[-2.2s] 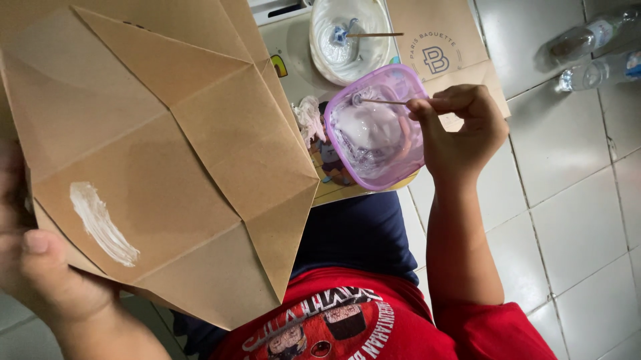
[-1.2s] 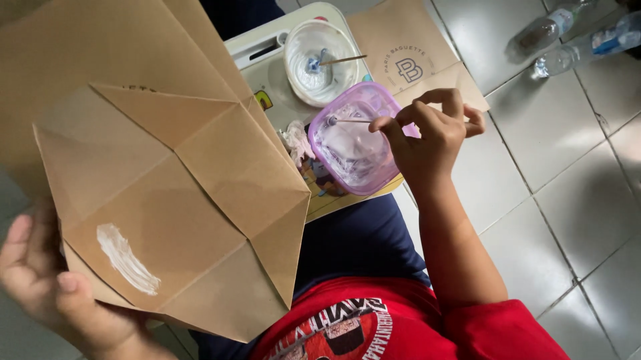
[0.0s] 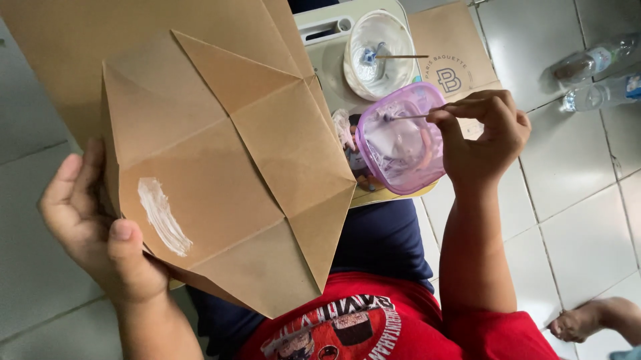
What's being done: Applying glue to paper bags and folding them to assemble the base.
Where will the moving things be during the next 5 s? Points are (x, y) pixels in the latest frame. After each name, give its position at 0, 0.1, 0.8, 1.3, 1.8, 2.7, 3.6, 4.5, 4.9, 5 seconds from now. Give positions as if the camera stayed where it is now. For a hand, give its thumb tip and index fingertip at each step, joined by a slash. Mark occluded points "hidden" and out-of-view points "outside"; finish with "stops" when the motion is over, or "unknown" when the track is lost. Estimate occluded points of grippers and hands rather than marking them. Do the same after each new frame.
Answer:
brown paper bag: (210, 150) (210, 152) (210, 152) (208, 152) (202, 158) (160, 187) (139, 199) (158, 185) (161, 186) (164, 187)
wooden glue applicator stick: (427, 116) (424, 120) (425, 122) (478, 106) (498, 77) (207, 192) (227, 199) (242, 177) (243, 200) (224, 158)
left hand: (128, 227)/(74, 165) (129, 226)/(74, 166) (127, 225)/(69, 167) (127, 227)/(68, 168) (121, 217)/(62, 165) (109, 241)/(54, 175) (107, 241)/(41, 177) (112, 229)/(54, 169) (111, 238)/(56, 171) (112, 239)/(56, 171)
right hand: (432, 110)/(446, 119) (429, 108)/(451, 117) (459, 97)/(469, 117) (529, 74)/(507, 95) (534, 54)/(552, 44) (222, 215)/(235, 184) (249, 217)/(280, 188) (270, 151)/(300, 155) (279, 176)/(288, 186) (251, 155)/(281, 164)

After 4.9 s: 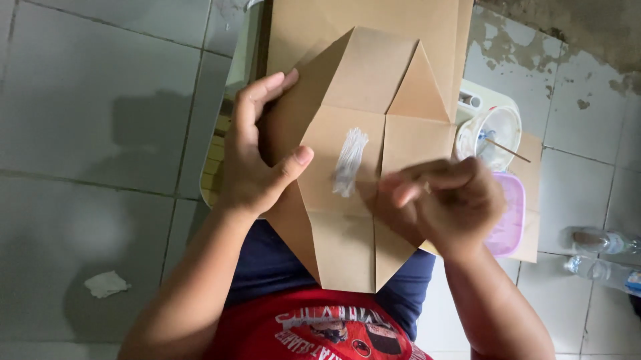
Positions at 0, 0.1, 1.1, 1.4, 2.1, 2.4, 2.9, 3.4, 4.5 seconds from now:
brown paper bag: (359, 138) (359, 140) (364, 136) (374, 139) (383, 145) (377, 143) (367, 139) (366, 138) (366, 144)
wooden glue applicator stick: (386, 184) (395, 145) (391, 182) (518, 206) (522, 235) (516, 247) stops
left hand: (308, 152)/(282, 79) (309, 153)/(283, 80) (311, 157)/(286, 82) (312, 141)/(289, 77) (312, 143)/(296, 81) stops
right hand: (421, 183)/(437, 194) (404, 155)/(440, 176) (416, 198)/(445, 213) (607, 228)/(589, 245) (598, 222)/(601, 219) (376, 218)/(388, 143) (367, 221)/(374, 117) (364, 217)/(372, 118) (360, 220)/(378, 118)

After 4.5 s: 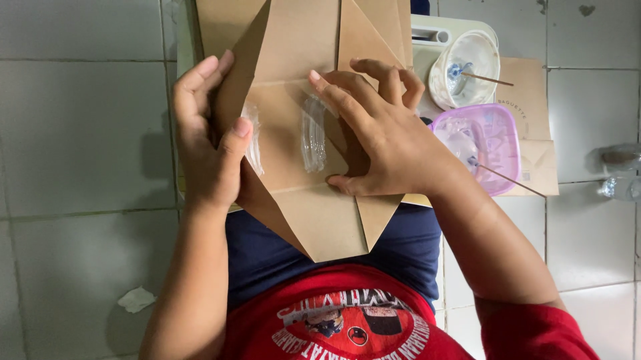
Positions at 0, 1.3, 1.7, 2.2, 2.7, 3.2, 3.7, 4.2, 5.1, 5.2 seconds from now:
left hand: (245, 122)/(213, 63) (285, 123)/(254, 70) (292, 126)/(267, 71) (296, 123)/(276, 69) (294, 125)/(275, 71) (286, 128)/(278, 71) (287, 130)/(277, 74) (288, 129)/(277, 73) stops
right hand: (334, 188)/(314, 78) (332, 159)/(349, 96) (337, 153)/(349, 90) (355, 152)/(366, 156) (413, 129)/(444, 144) (456, 138)/(462, 151) (421, 166)/(441, 177) (397, 179)/(428, 134) (610, 153)/(577, 152) (588, 153)/(558, 160)

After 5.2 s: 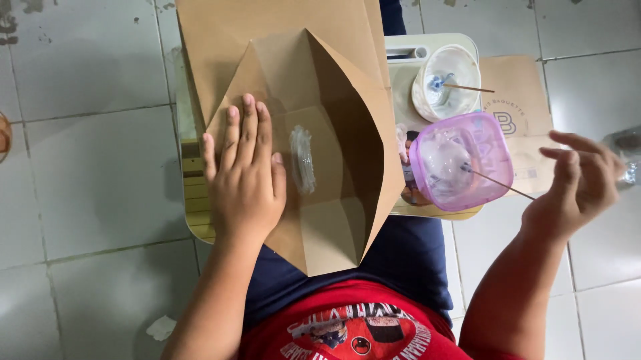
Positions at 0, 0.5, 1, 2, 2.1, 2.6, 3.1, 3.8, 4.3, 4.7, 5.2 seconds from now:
wooden glue applicator stick: (501, 184) (502, 186) (505, 169) (479, 160) (480, 161) (521, 153) (551, 145) (374, 129) (346, 118) (350, 131) (341, 102)
right hand: (570, 149)/(543, 159) (510, 212)/(516, 192) (513, 168)/(519, 170) (493, 153)/(507, 166) (494, 150)/(507, 164) (582, 136)/(561, 152) (580, 129)/(565, 140) (375, 138)/(425, 139) (349, 139)/(390, 145) (348, 149)/(394, 153) (349, 118)/(403, 136)

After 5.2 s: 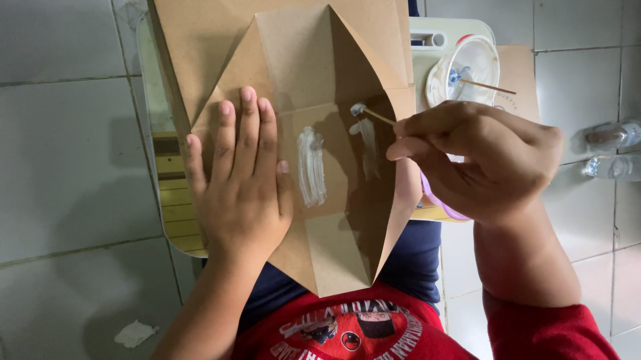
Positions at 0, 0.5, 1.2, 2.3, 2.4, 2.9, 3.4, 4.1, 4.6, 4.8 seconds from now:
brown paper bag: (302, 132) (303, 134) (301, 132) (309, 129) (310, 129) (315, 128) (320, 133) (303, 126) stops
wooden glue applicator stick: (393, 123) (397, 131) (394, 168) (524, 167) (543, 166) (522, 180) (510, 191) stops
right hand: (390, 135)/(458, 165) (389, 143)/(446, 168) (389, 173)/(414, 186) outside/(637, 178) outside (559, 167)/(584, 191) (419, 226)/(401, 180) (320, 184)/(342, 98) (311, 179)/(340, 90) (312, 177)/(340, 90)

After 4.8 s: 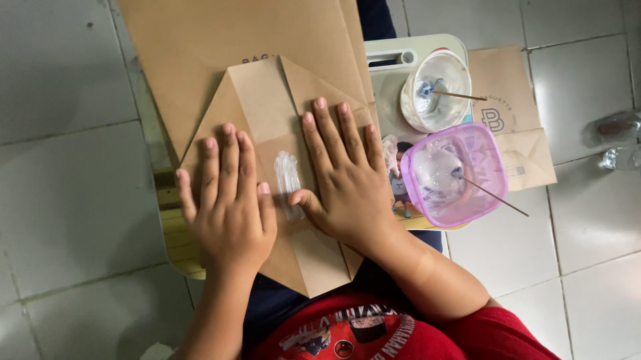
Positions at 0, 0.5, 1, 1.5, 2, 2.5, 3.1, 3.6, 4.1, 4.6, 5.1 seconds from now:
brown paper bag: (275, 150) (275, 147) (283, 150) (291, 149) (294, 147) (296, 147) (290, 152) (292, 149) stops
wooden glue applicator stick: (493, 195) (493, 195) (493, 195) (496, 202) (491, 184) (495, 187) (493, 190) (490, 182) (513, 174) (512, 141) (483, 123)
left hand: (262, 183)/(243, 136) (263, 181)/(243, 134) (264, 182)/(243, 133) (267, 184)/(249, 128) (269, 182)/(252, 128) (272, 179)/(253, 127) (267, 180)/(251, 127) (268, 178)/(250, 126) (267, 178)/(249, 126) (167, 182)/(156, 144) (170, 152)/(164, 116)
right hand: (286, 198)/(309, 116) (287, 198)/(309, 115) (463, 253)/(440, 201) (504, 218)/(515, 205) (540, 178)/(533, 182) (526, 187)/(538, 198) (536, 188)/(548, 213) (523, 178)/(539, 201) (567, 158)/(557, 185) (602, 128)/(576, 129) (576, 123)/(559, 115)

